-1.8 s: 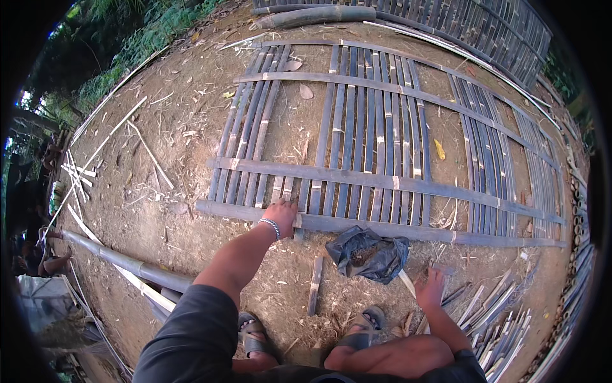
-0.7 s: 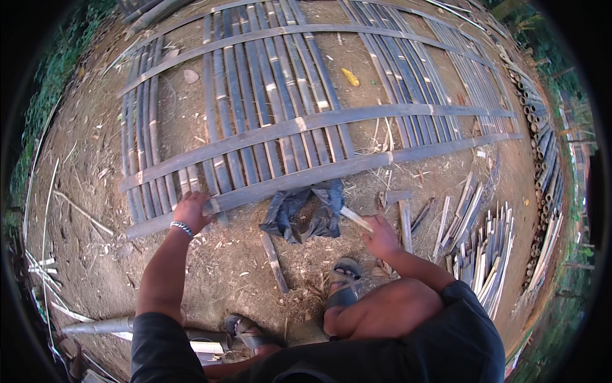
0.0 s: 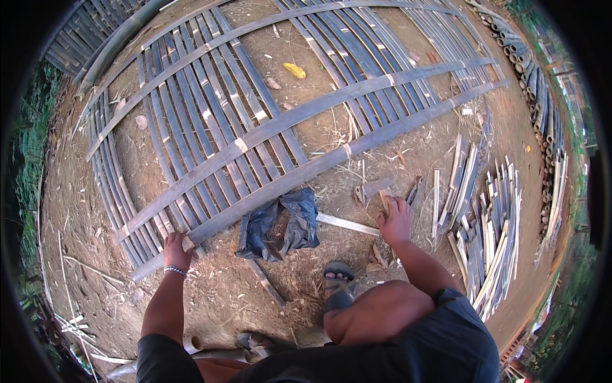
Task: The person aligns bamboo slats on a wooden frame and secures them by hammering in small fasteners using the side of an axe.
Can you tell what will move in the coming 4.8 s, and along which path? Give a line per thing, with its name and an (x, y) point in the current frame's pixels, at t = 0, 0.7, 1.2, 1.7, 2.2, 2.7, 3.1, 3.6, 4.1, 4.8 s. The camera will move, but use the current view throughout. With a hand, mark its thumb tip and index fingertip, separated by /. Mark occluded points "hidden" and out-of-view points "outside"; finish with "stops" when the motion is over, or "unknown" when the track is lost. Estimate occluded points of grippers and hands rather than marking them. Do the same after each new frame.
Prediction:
small axe with wooden handle: (384, 199) (412, 212) (423, 239) (418, 250) (416, 246) (425, 259) stops
pale flat bamboo strip: (348, 225) (348, 225) (348, 225) (348, 225) (348, 225) (348, 225) (337, 219) (347, 229) (343, 230) (351, 242)
short grey-brown bamboo slat: (265, 282) (265, 282) (265, 282) (265, 282) (265, 282) (265, 282) (265, 282) (268, 281) (293, 301) (352, 182)
left hand: (190, 251)/(183, 235) (230, 246)/(206, 225) (229, 235)/(215, 222) (221, 232)/(204, 217) (221, 233)/(203, 213) (223, 237)/(205, 216) (229, 260)/(223, 258) (271, 279)/(262, 278) (291, 302)/(289, 300) (297, 242)/(303, 222)
right hand: (382, 216)/(388, 197) (411, 231)/(417, 214) (406, 248)/(419, 241) (379, 263)/(393, 249) (397, 271)/(414, 264) (382, 254)/(398, 236) (356, 236)/(354, 219) (362, 252)/(363, 237) (338, 263)/(343, 244) (345, 181)/(343, 187)

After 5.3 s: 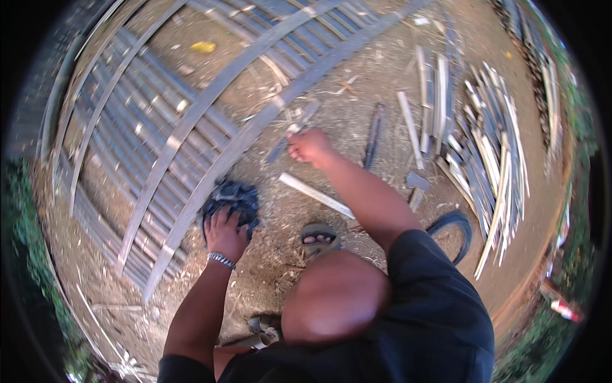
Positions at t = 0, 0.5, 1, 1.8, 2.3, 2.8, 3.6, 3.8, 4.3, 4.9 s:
black plastic bag of nails: (229, 208) (230, 207) (238, 198) (250, 183) stops
longer dark bamboo slat: hidden (423, 83) (423, 83) (419, 81) (398, 113) (401, 107) stops
dark bamboo slat with yellowish edge: hidden (417, 74) (417, 74) (422, 83) (394, 118) (369, 114) (339, 113) (339, 119) (330, 131) (350, 120)
dark bamboo slat with pale underside: hidden hidden hidden hidden hidden hidden (419, 102) (420, 104) (392, 114) (353, 153)
left hand: (245, 228)/(237, 212) (244, 226)/(234, 211) (264, 185)/(258, 169) (226, 195)/(222, 184) (308, 171)/(305, 160) (352, 147)/(346, 139) (336, 139)/(342, 122) (334, 145)/(340, 128) (327, 149)/(333, 137) (350, 151)/(354, 134)
right hand: (286, 135)/(289, 145) (326, 145)/(327, 150) (424, 96)/(433, 91) (412, 109)/(419, 102) (373, 147)/(372, 137) (363, 161)/(372, 156) (427, 125)/(425, 123) (429, 126)/(427, 126) (390, 157)/(395, 142) (359, 160)/(365, 146)

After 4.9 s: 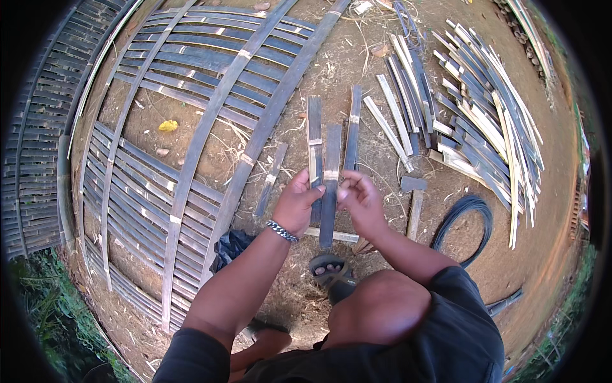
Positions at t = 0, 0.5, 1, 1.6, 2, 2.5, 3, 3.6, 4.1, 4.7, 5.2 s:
dark bamboo slat with yellowish edge: (316, 156) (321, 166) (324, 174) (323, 170) (322, 178) (294, 182) (292, 188) (295, 191) (288, 191) (290, 192) (291, 183)
dark bamboo slat with pale underside: (330, 186) (339, 173) (338, 173) (337, 171) (335, 180) (308, 184) (305, 192) (307, 195) (302, 194) (304, 194) (304, 183)
short dark bamboo slat with pale band: hidden hidden hidden hidden hidden hidden hidden hidden hidden (425, 94) (437, 90)
short dark bamboo slat with pale underside: hidden hidden hidden hidden hidden hidden hidden hidden hidden (433, 94) (507, 90)
left hand: (325, 187)/(327, 166) (323, 197)/(331, 179) (326, 203)/(336, 186) (326, 195)/(336, 180) (329, 209)/(332, 190) (305, 210)/(305, 196) (300, 217)/(301, 205) (304, 219)/(305, 208) (296, 218)/(297, 206) (300, 219)/(301, 207) (301, 215)/(303, 196)
right hand: (337, 192)/(342, 173) (339, 178)/(339, 155) (339, 174)/(339, 152) (338, 173)/(338, 153) (333, 184)/(335, 164) (404, 120)/(411, 109) (387, 124)/(399, 111) (426, 120)/(426, 115) (423, 118)/(422, 116) (432, 115)/(436, 114) (472, 94)/(471, 98)

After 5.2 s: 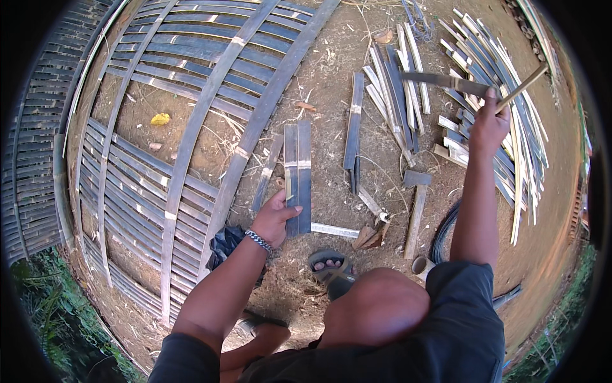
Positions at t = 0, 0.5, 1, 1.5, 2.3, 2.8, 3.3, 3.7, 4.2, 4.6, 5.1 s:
dark bamboo slat with yellowish edge: (291, 176) (308, 180) (312, 188) (319, 186) (306, 193) (301, 193) (302, 190) (300, 192) (293, 193) stops
dark bamboo slat with pale underside: (304, 176) (322, 182) (326, 189) (333, 190) (318, 194) (311, 193) (312, 191) (303, 189) stops
short dark bamboo slat with pale band: (447, 82) (342, 185) (341, 185) (344, 187) (333, 191) (327, 188) stops
short dark bamboo slat with pale underside: (521, 88) (357, 105) (354, 101) (358, 103) (344, 113) (343, 166) (344, 177) (376, 173) (344, 186) stops
left hand: (301, 210)/(303, 190) (316, 213)/(320, 190) (317, 221)/(323, 199) (322, 219)/(327, 199) (316, 221)/(321, 201) (308, 213)/(309, 202) (309, 215)/(309, 205) (305, 216)/(294, 201) (277, 211)/(272, 204) (270, 205)/(261, 196) (266, 202)/(259, 185)
right hand: (485, 88)/(483, 93) (353, 137)/(357, 143) (348, 133)/(351, 139) (351, 135)/(351, 140) (338, 143)/(341, 143) (341, 200)/(352, 176) (355, 219)/(354, 197) (399, 150)/(402, 138) (345, 153)/(353, 135) (349, 201)/(357, 174) (338, 219)/(349, 186)

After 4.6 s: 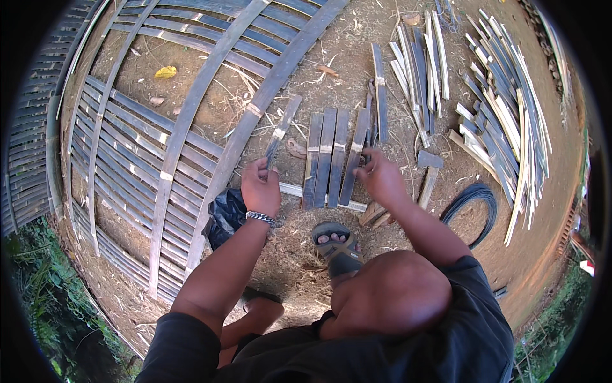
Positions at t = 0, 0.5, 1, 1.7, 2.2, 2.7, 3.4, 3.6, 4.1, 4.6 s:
short grey-brown bamboo slat: (279, 133) (279, 134) (286, 142) (306, 176) (293, 191) stops
short dark bamboo slat with pale band: (338, 157) (338, 157) (338, 157) (351, 167) (364, 167) (306, 156) (261, 145) (236, 127) (228, 126) (228, 127)
short dark bamboo slat with pale underside: (354, 157) (351, 158) (349, 157) (358, 162) (368, 156) (333, 151) stops
slatted bamboo frame panel: (163, 131) (163, 131) (163, 131) (163, 131) (163, 131) (163, 146) (160, 145) (161, 146) (164, 147) (165, 145)
left hand: (274, 170)/(266, 161) (270, 167)/(265, 149) (283, 176)/(275, 159) (320, 211)/(305, 191) (246, 163)/(227, 143) (248, 159)/(233, 139) (243, 162)/(230, 142) (244, 162)/(230, 143) (246, 161)/(233, 142) (250, 161)/(234, 140)
right hand: (359, 173)/(369, 148) (344, 192)/(358, 159) (337, 188)/(358, 168) (356, 194)/(357, 184) (384, 188)/(384, 180) (333, 183)/(336, 159) (292, 166)/(283, 142) (268, 151)/(262, 131) (268, 153)/(266, 135) (267, 152)/(267, 135)

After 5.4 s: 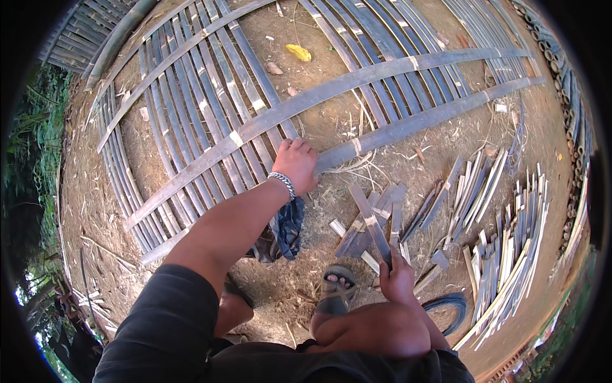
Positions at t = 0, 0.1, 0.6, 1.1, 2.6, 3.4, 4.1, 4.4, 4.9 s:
short dark bamboo slat with pale band: (372, 224) (372, 215) (371, 212) hidden (378, 229) (337, 172) (315, 142) (316, 140) (312, 137)
bunch of thin bamboo shavings: (356, 165) (356, 165) (356, 165) (355, 160) (452, 159) (451, 149) stops
right hand: (382, 261)/(392, 245) (382, 254)/(391, 238) (360, 243)/(365, 221) (332, 181)/(329, 174) (414, 200)/(431, 184) (349, 210)/(354, 188) (334, 193)/(341, 169) (336, 191)/(341, 167) (330, 188)/(335, 169)

